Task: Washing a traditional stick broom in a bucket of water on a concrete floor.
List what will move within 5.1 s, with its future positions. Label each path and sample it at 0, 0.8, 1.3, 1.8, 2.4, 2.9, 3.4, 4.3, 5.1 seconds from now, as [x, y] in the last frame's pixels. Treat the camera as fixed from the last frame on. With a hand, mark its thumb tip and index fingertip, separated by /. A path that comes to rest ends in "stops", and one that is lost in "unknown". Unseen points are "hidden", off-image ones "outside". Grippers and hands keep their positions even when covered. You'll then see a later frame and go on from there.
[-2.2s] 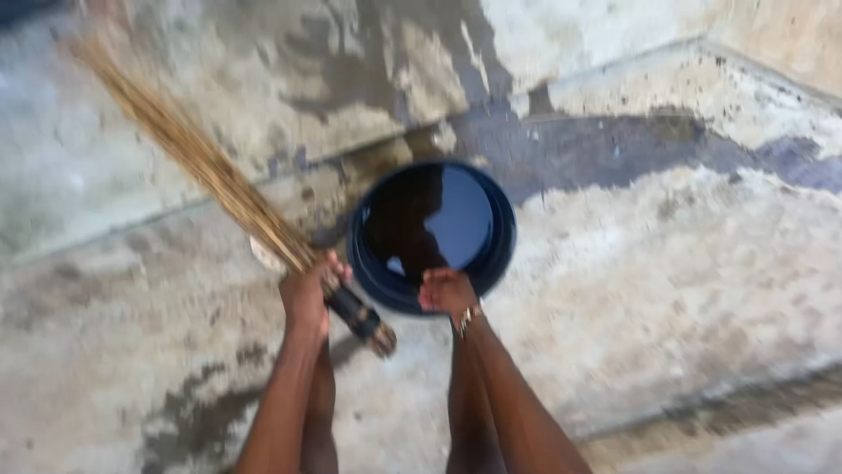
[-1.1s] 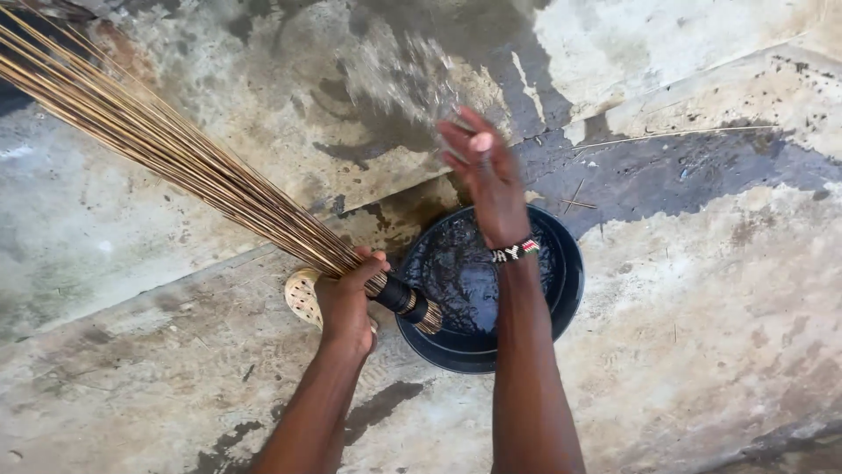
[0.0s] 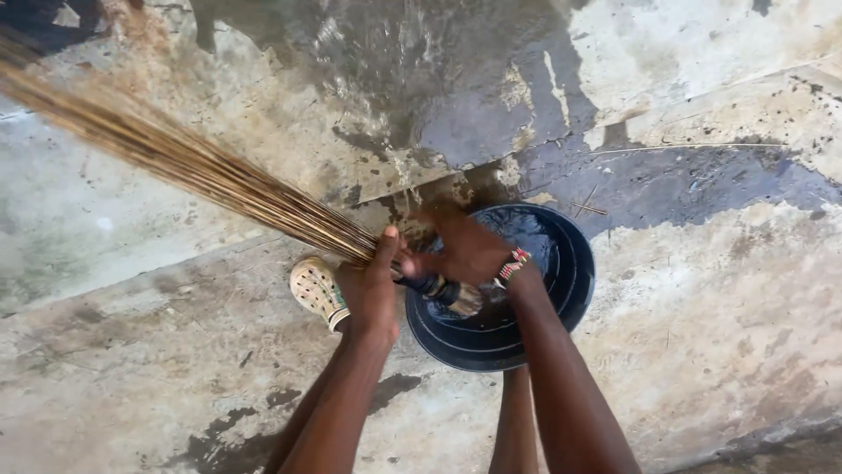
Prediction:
stick broom with black binding: [230, 180] [406, 95] [461, 94] [508, 66] [554, 88] [591, 96] [602, 128] [536, 119] [478, 110]
left hand: [393, 234]/[397, 247] [389, 238]/[345, 230] [404, 245]/[394, 239] [399, 245]/[391, 239] [395, 242]/[389, 236] [393, 235]/[372, 233] [399, 241]/[389, 238] [385, 263]/[379, 261] [364, 296]/[365, 291]
right hand: [403, 268]/[412, 209] [401, 215]/[417, 226] [398, 205]/[411, 215] [437, 147]/[442, 166] [466, 149]/[461, 174] [495, 150]/[498, 179] [512, 154]/[499, 173] [442, 179]/[436, 197] [400, 194]/[418, 196]

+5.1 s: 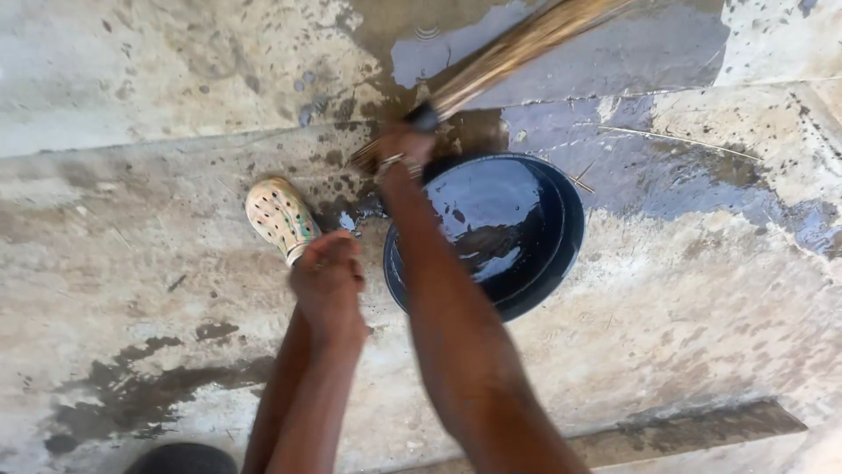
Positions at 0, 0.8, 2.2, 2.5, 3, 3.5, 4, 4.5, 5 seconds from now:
stick broom with black binding: [507, 55] [386, 70] [276, 116] [331, 56] [285, 93] [200, 128] [188, 98] [201, 84] [173, 176]
left hand: [348, 243]/[350, 237] [322, 245]/[329, 245] [325, 228]/[333, 230] [337, 235]/[342, 235] [322, 238]/[330, 237] [319, 238]/[325, 236] [322, 236]/[328, 232] [301, 232]/[310, 230] [303, 234]/[311, 237]
right hand: [393, 130]/[411, 139] [347, 200]/[376, 191] [366, 186]/[383, 161] [348, 163]/[368, 130] [349, 190]/[360, 165] [332, 192]/[322, 160] [312, 162]/[297, 123] [316, 148]/[309, 115] [319, 314]/[322, 271]

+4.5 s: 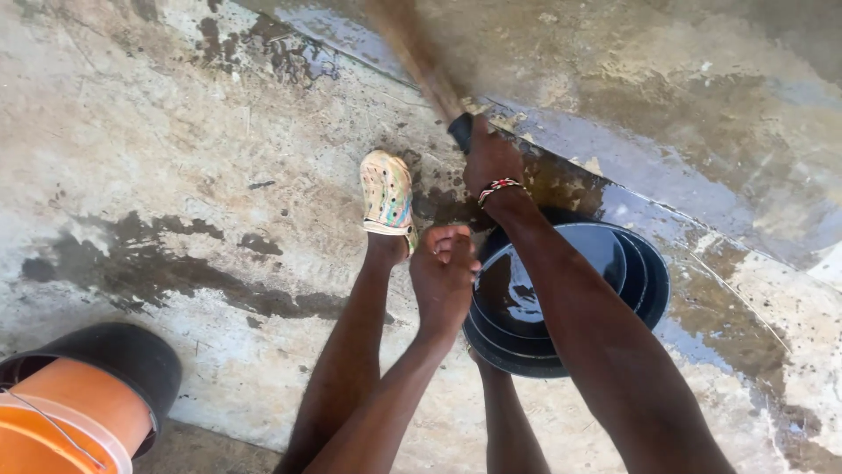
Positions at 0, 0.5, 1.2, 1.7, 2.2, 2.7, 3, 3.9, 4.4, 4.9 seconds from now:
stick broom with black binding: [414, 53] [373, 127] [415, 158] [418, 158] [429, 151] [408, 148] [508, 90] [630, 54] [522, 24] [557, 18]
left hand: [467, 233]/[467, 233] [454, 233]/[447, 235] [483, 237]/[477, 240] [487, 238]/[484, 237] [492, 243]/[486, 242] [484, 226]/[472, 219] [512, 231]/[476, 207] [492, 218]/[471, 206] [488, 215]/[467, 207] [485, 220]/[450, 204]
right hand: [477, 156]/[487, 126] [437, 310]/[445, 271] [653, 134]/[640, 125] [653, 214]/[634, 205] [575, 251]/[563, 260] [496, 226]/[500, 193] [490, 268]/[500, 235] [550, 190]/[589, 188] [484, 176]/[524, 158] [498, 167]/[544, 146]

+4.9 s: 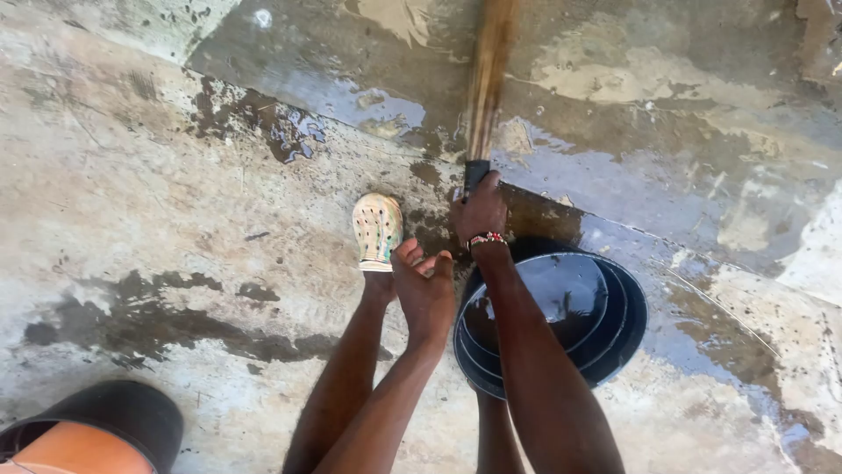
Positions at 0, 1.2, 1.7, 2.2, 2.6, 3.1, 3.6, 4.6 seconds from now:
stick broom with black binding: [491, 68] [474, 63] [394, 28] [397, 26] [391, 45] [392, 50] [391, 55] [302, 108]
left hand: [442, 248]/[411, 235] [439, 248]/[426, 243] [433, 247]/[426, 244] [436, 248]/[430, 245] [438, 246]/[433, 243] stops
right hand: [456, 197]/[494, 176] [466, 211]/[498, 164] [464, 117]/[460, 62] [462, 124]/[464, 71] [450, 146]/[456, 90] [447, 143]/[453, 101] [447, 147]/[451, 107] [409, 182]/[411, 164]

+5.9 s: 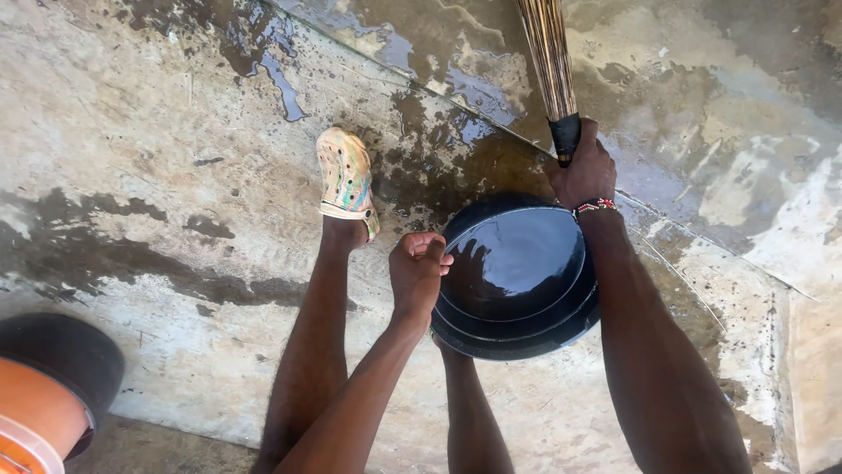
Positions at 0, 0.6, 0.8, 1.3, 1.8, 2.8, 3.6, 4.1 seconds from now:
stick broom with black binding: [546, 42] [556, 42] [553, 46] [521, 55] [424, 81] [409, 89] [502, 97] [660, 92]
left hand: [440, 240]/[441, 240] [440, 240]/[442, 242] [438, 240]/[441, 242] [444, 241]/[445, 242] [446, 238]/[447, 240] [451, 236]/[451, 237] [455, 232]/[455, 234] [459, 234]/[457, 235]
right hand: [550, 164]/[580, 127] [578, 157]/[600, 118] [576, 156]/[596, 116] [568, 155]/[581, 115] [562, 163]/[555, 132] [533, 156]/[527, 134] [618, 192]/[622, 152] [660, 182]/[677, 152]

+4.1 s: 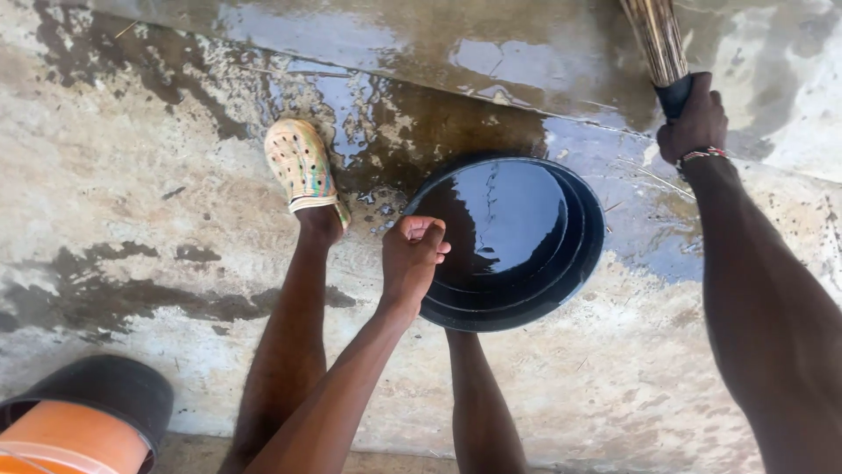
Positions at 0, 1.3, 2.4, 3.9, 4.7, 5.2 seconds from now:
stick broom with black binding: [653, 24] [557, 101] outside [323, 95] [338, 109] [335, 100]
left hand: [442, 224]/[441, 225] [465, 235]/[460, 233] [455, 221]/[455, 224] [407, 190]/[404, 189] [416, 197]/[413, 194] [419, 197]/[415, 192]
right hand: [671, 125]/[685, 87] [672, 186]/[674, 159] [565, 99]/[580, 52] [517, 228]/[510, 241] [525, 140]/[518, 128] [536, 203]/[529, 200]

